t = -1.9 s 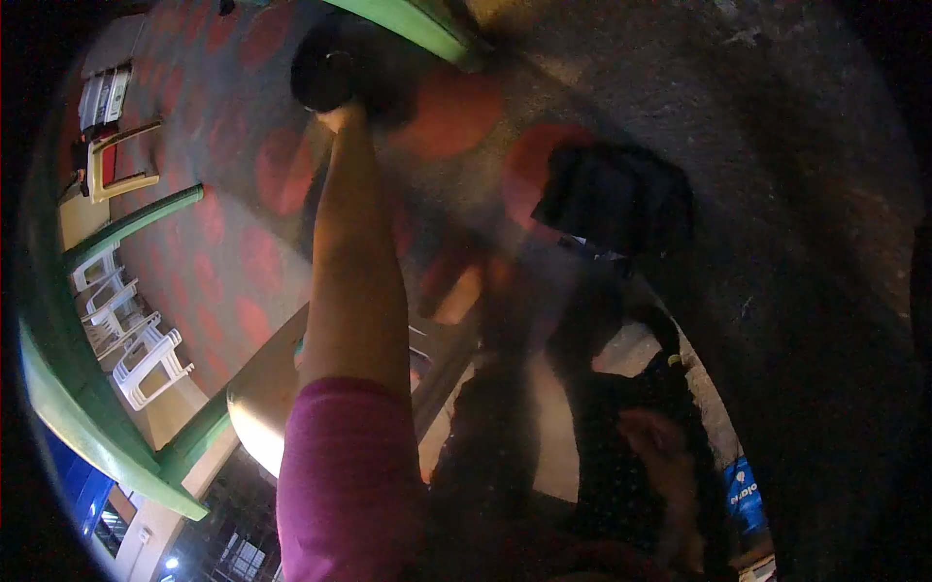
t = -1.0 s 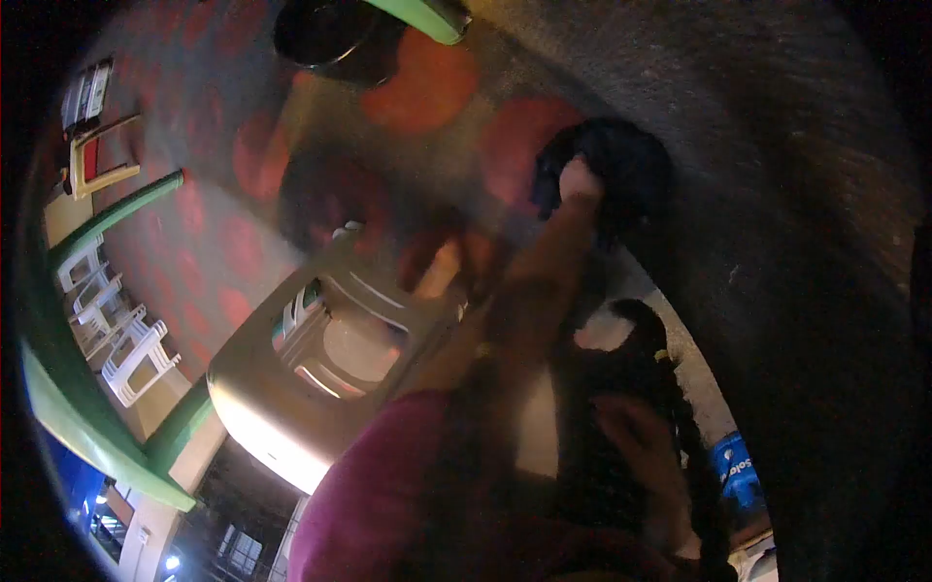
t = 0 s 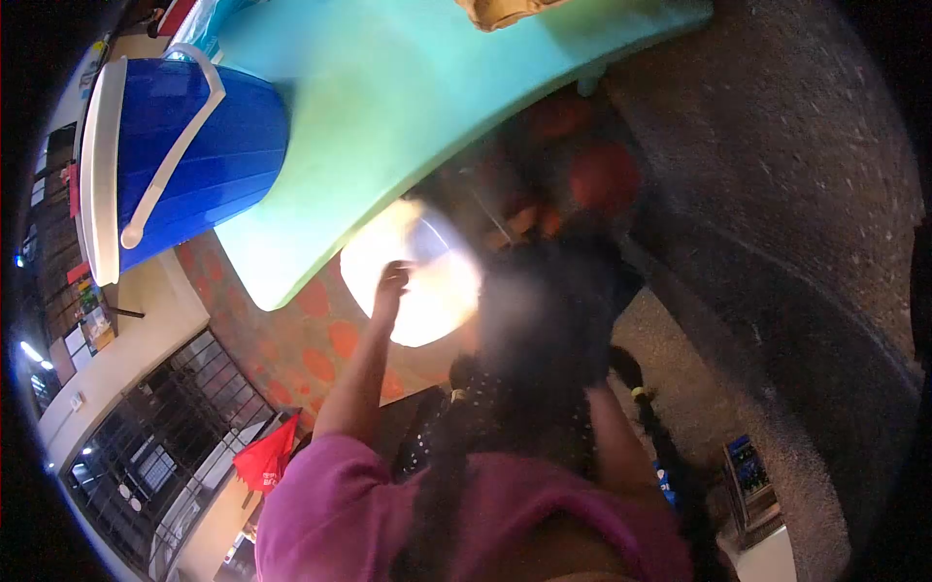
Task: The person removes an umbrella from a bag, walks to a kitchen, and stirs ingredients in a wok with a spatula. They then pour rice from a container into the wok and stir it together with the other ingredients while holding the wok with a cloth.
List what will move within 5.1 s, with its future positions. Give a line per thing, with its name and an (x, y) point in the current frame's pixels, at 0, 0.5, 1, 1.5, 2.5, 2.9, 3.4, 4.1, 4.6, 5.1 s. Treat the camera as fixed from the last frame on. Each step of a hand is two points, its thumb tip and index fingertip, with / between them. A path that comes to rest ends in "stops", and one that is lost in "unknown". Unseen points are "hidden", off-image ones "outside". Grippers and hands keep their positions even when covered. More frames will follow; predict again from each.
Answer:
black folding umbrella: (561, 303) (612, 325) (628, 350) (638, 356) (210, 471) (133, 428) (97, 392) (112, 369) (102, 368) (100, 378)
white plastic stool: (418, 269) (457, 240) (639, 184) (643, 188) (464, 326) (464, 326) hidden hidden hidden hidden
left hand: (413, 283)/(406, 268) (416, 254)/(401, 243) (615, 209)/(561, 189) (600, 211)/(563, 198) (257, 466)/(251, 453) (182, 474)/(178, 460) (111, 404)/(114, 400) (152, 388)/(153, 384) (116, 400)/(109, 399) (108, 374)/(113, 374)
right hand: (567, 341)/(575, 329) (607, 390)/(615, 380) (656, 422)/(662, 411) (655, 423)/(661, 410) (266, 493)/(247, 454) (160, 418)/(151, 411) (109, 367)/(102, 367) (124, 361)/(119, 352) (116, 357)/(107, 352) (115, 378)/(112, 368)

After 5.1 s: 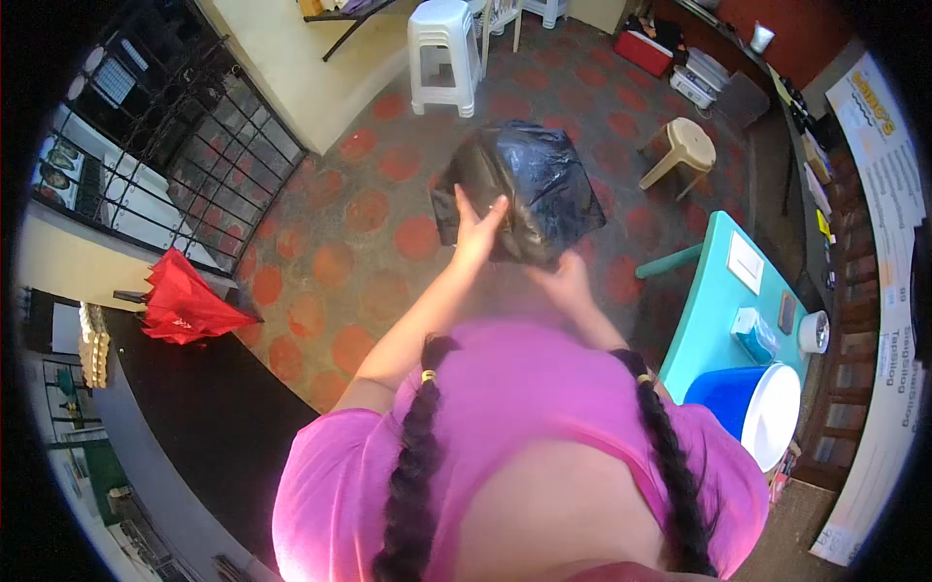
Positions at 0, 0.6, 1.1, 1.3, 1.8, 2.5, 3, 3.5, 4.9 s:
black folding umbrella: (520, 192) (563, 213) (567, 216) (594, 214) (613, 189) (542, 54) (560, 24) (636, 21) (667, 7)
left hand: (500, 197)/(461, 177) (529, 222)/(538, 213) (529, 236)/(541, 213) (547, 225)/(559, 202) (595, 192)/(586, 171) (535, 45)/(535, 38) (562, 15)/(565, 14) (636, 7)/(637, 9) (665, 4)/(664, 8)
right hand: (531, 261)/(541, 246) (561, 308)/(560, 304) (582, 335)/(581, 326) (625, 342)/(612, 335) (627, 292)/(629, 286) (559, 119)/(562, 115) (566, 56)/(572, 56) (656, 43)/(645, 45) (673, 3)/(672, 6)

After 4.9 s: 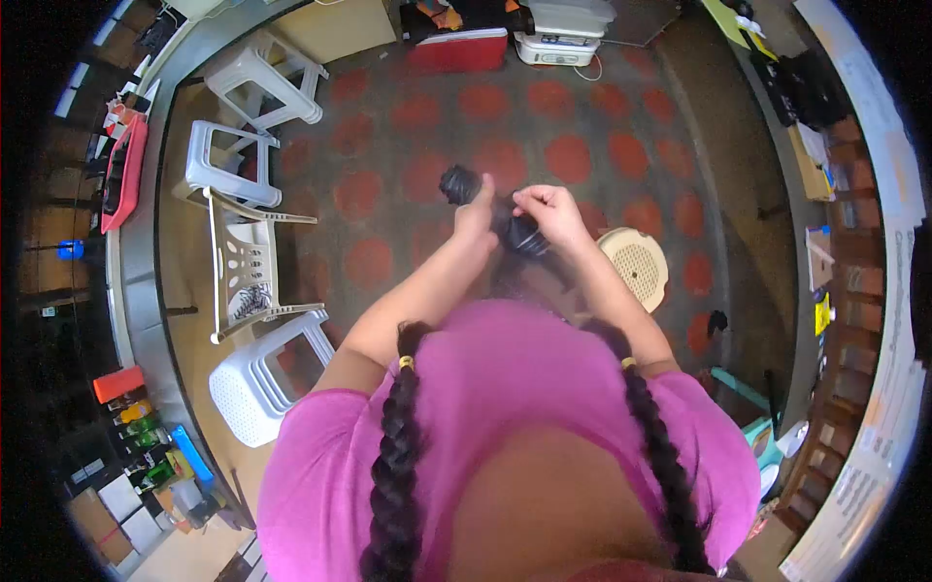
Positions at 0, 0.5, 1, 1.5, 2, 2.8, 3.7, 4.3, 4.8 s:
black folding umbrella: (505, 221) (531, 73) outside outside outside (404, 6) hidden hidden hidden
left hand: (487, 174)/(491, 188) (505, 34)/(514, 46) outside outside outside (513, 181)/(510, 189) (521, 163)/(525, 170) (480, 286)/(487, 286) (407, 334)/(417, 335)
right hand: (518, 195)/(518, 204) (561, 45)/(552, 43) outside outside outside (407, 6)/outside (471, 52)/(465, 55) (346, 153)/(353, 139) (251, 314)/(255, 309)

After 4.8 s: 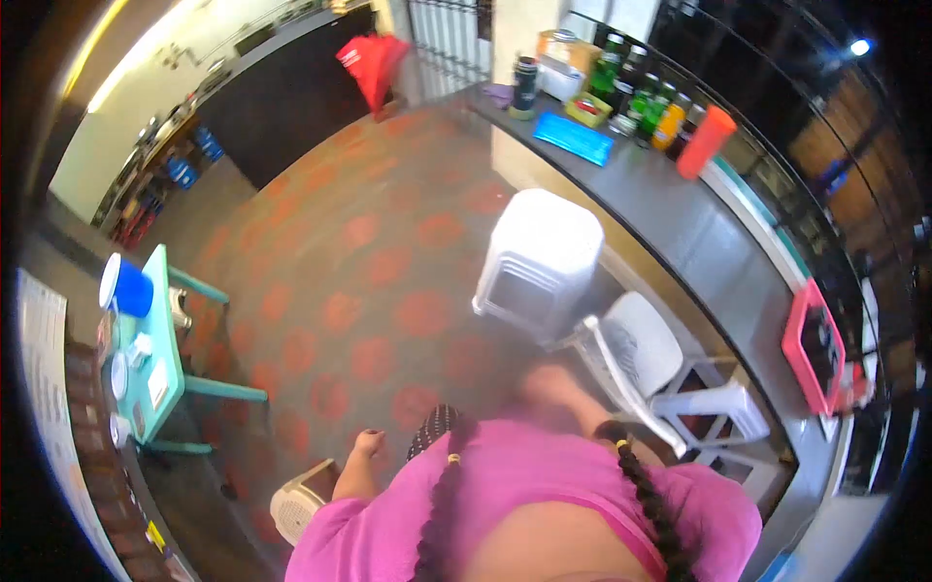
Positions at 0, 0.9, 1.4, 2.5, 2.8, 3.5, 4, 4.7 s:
purple cloth: (497, 95) (488, 85) (431, 71) (194, 121) (169, 137) (140, 171) (138, 162) (126, 171)
left hand: (388, 432)/(384, 432) (298, 274)/(299, 273) (277, 264)/(275, 273) (188, 125)/(190, 125) (160, 136)/(161, 137) (134, 171)/(138, 169) (132, 164)/(135, 163) (124, 170)/(125, 171)
right hand: (529, 380)/(531, 382) (460, 81)/(465, 71) (407, 53)/(414, 51) (187, 106)/(185, 110) (172, 124)/(171, 128) (183, 150)/(184, 152) (183, 150)/(184, 152) (148, 160)/(149, 160)

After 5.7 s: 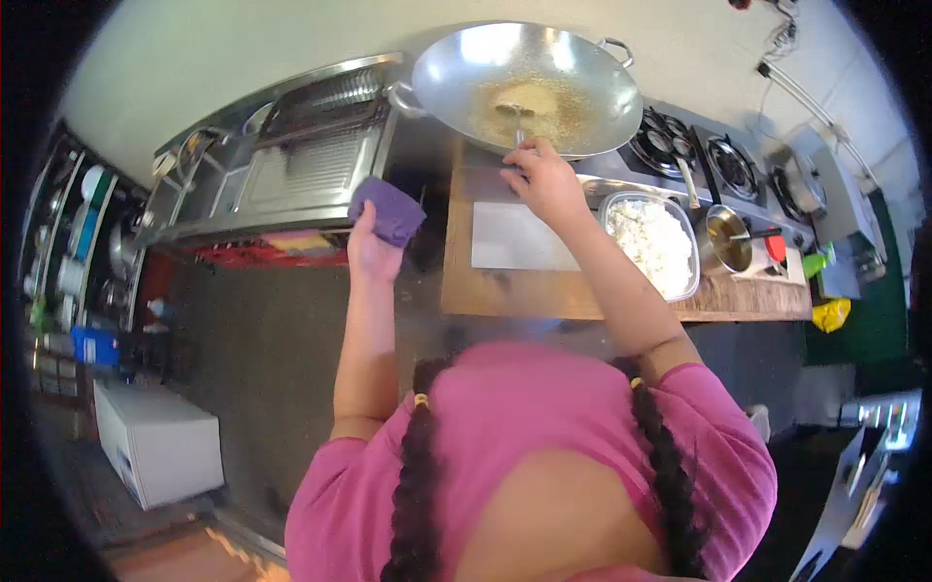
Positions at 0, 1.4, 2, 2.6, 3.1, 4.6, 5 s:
purple cloth: (387, 211) (409, 105) stops
metal spatula: (518, 128) (501, 98) (557, 110) (557, 95) (567, 91) (554, 60) (517, 74)
left hand: (366, 197)/(378, 182) (408, 86)/(406, 82) stops
right hand: (510, 170)/(514, 156) (540, 112)/(535, 100) (606, 124)/(592, 108) (601, 112)/(589, 99) (609, 115)/(597, 102) (579, 69)/(570, 58) (537, 90)/(536, 79)

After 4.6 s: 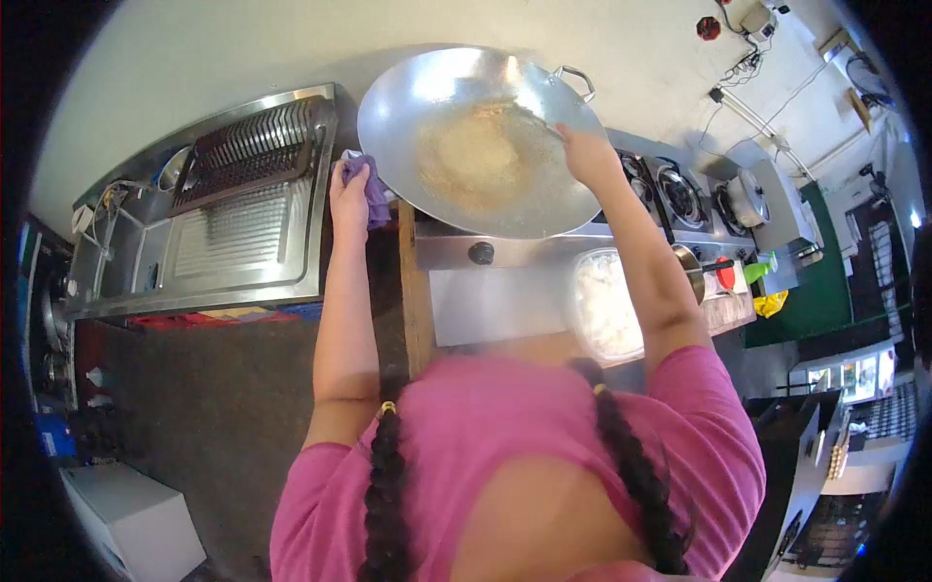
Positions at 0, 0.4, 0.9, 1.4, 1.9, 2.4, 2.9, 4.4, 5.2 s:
metal spatula: (539, 122) (503, 147) (518, 150) (537, 137) (542, 126) (606, 175) (555, 191) (556, 225) (485, 167)
right hand: (569, 137)/(556, 121) (528, 172)/(524, 154) (549, 168)/(539, 150) (573, 166)/(560, 145) (576, 141)/(564, 122) (677, 200)/(657, 176) (622, 216)/(604, 191) (633, 255)/(614, 226) (532, 191)/(523, 172)

